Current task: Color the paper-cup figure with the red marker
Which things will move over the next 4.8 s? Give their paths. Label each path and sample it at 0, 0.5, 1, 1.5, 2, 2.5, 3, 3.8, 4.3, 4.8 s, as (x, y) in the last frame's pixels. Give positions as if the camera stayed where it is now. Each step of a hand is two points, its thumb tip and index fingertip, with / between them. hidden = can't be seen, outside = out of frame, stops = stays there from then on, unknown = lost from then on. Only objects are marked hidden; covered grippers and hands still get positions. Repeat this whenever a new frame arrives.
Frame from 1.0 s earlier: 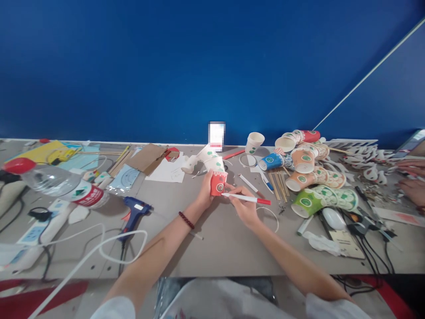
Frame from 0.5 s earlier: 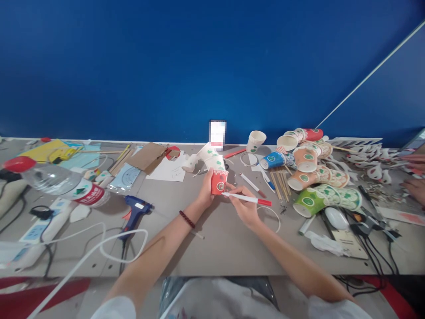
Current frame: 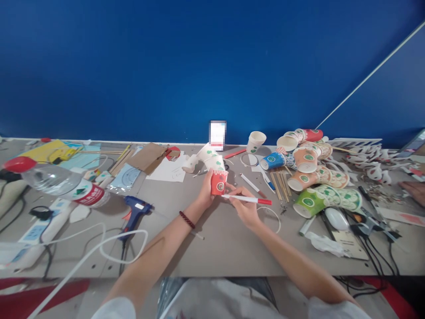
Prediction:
red and white paper-cup figure: (217, 172) (217, 172) (217, 172) (217, 173) (218, 176) (220, 177) (220, 178) (221, 182) stops
red marker with white barrel: (247, 198) (248, 198) (247, 198) (249, 198) (252, 200) (255, 196) stops
left hand: (212, 167)/(221, 173) (212, 166)/(221, 172) (212, 167)/(221, 172) (211, 167)/(222, 173) (212, 169)/(224, 176) (217, 171)/(226, 178) (214, 169)/(226, 176) (214, 172)/(229, 179) (217, 174)/(229, 180) (218, 174)/(230, 180)
right hand: (230, 195)/(231, 198) (230, 194)/(232, 198) (229, 194)/(232, 198) (232, 193)/(232, 197) (235, 193)/(236, 192) (239, 188)/(240, 188) (239, 187)/(240, 187) (238, 189)/(239, 189) stops

